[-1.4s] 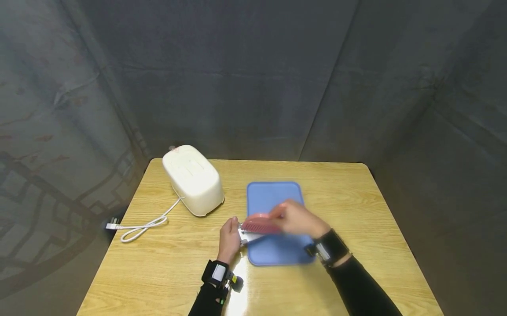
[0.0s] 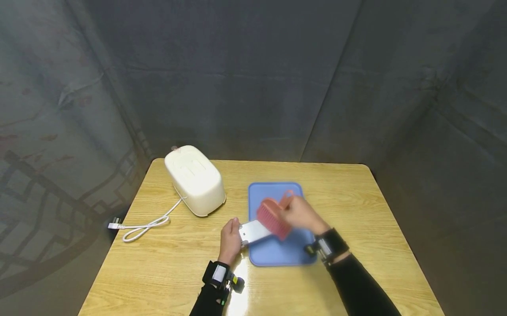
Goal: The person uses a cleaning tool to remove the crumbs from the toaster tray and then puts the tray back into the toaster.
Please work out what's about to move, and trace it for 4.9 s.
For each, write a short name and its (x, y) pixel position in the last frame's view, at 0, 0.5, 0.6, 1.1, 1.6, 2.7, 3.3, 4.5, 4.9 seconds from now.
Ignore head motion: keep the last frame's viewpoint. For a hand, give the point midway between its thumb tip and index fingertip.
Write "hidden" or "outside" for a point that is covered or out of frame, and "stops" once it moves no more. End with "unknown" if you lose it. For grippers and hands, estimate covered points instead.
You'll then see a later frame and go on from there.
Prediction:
pink cleaning brush: (273, 216) (283, 214) (284, 214) (288, 213) (287, 215) (291, 223) (294, 224) (260, 224) (262, 224)
right hand: (282, 213) (291, 210) (291, 209) (296, 205) (292, 199) (297, 210) (301, 209) (260, 216) (263, 213)

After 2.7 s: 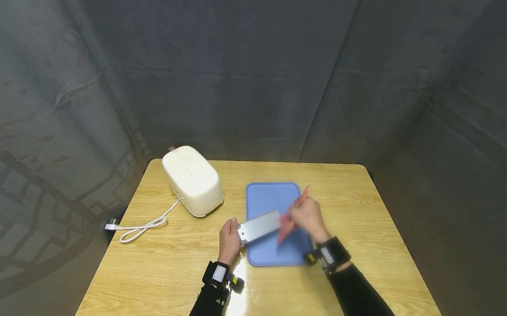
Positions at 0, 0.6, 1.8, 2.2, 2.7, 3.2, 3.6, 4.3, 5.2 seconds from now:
silver metal crumb tray: (259, 227) (259, 227) (245, 235) (247, 234) (250, 233) (255, 231) (258, 230) stops
pink cleaning brush: (288, 223) (291, 223) (258, 225) (260, 225) (266, 222) (273, 219) (280, 217) (288, 216) (287, 221)
right hand: (295, 210) (299, 209) (258, 216) (261, 213) (266, 211) (275, 209) (282, 205) (293, 202) (295, 210)

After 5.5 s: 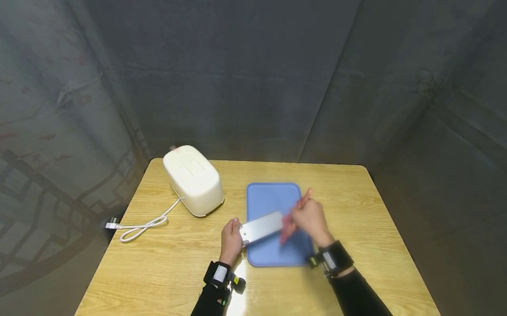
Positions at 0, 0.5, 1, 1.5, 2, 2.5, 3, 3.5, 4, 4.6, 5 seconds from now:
silver metal crumb tray: (261, 227) (262, 227) (262, 227) (261, 226) (260, 226) (253, 231) (245, 235) (246, 236) (247, 234) (251, 232) (257, 232)
pink cleaning brush: (289, 224) (291, 225) (292, 225) (294, 226) (288, 218) (270, 218) (256, 224) (256, 225) (260, 224) (268, 221) (277, 218)
right hand: (298, 212) (300, 213) (299, 214) (300, 213) (292, 203) (272, 205) (257, 211) (257, 212) (261, 211) (272, 209) (281, 206)

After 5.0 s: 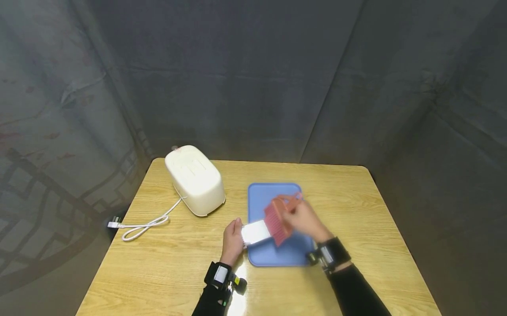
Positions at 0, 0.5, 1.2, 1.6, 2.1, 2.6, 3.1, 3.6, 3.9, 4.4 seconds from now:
pink cleaning brush: (278, 219) (287, 216) (294, 215) (294, 216) (294, 218) (296, 222) (297, 223) (299, 224) (297, 221) (265, 221)
right hand: (282, 206) (292, 203) (300, 202) (300, 200) (302, 203) (304, 208) (304, 206) (304, 206) (302, 203) (265, 208)

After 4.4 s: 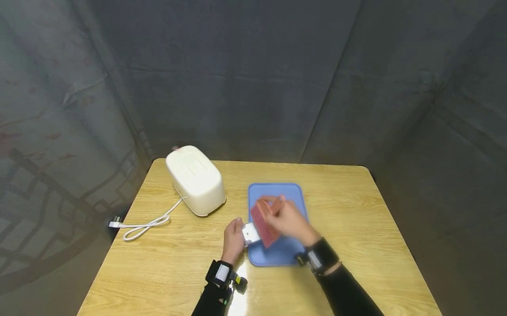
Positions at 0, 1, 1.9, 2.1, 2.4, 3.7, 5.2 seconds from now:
silver metal crumb tray: (251, 233) (247, 236) (250, 235) (251, 234) (254, 233) (261, 231) (263, 230)
pink cleaning brush: (265, 220) (256, 225) (264, 224) (267, 223) (271, 222) (289, 216) (293, 220)
right hand: (265, 208) (254, 214) (264, 216) (269, 220) (277, 221) (294, 203) (300, 206)

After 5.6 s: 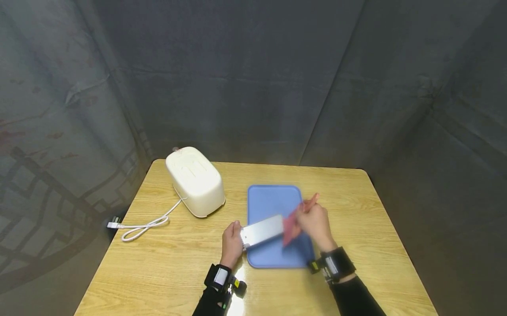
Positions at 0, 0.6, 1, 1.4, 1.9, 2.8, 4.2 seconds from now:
silver metal crumb tray: (262, 231) (262, 231) (263, 230) (263, 230) (262, 230) (261, 228) (246, 239)
pink cleaning brush: (292, 224) (294, 226) (295, 228) (296, 228) (296, 229) (297, 229) (254, 227)
right hand: (301, 209) (303, 212) (304, 213) (304, 214) (303, 215) (304, 215) (254, 212)

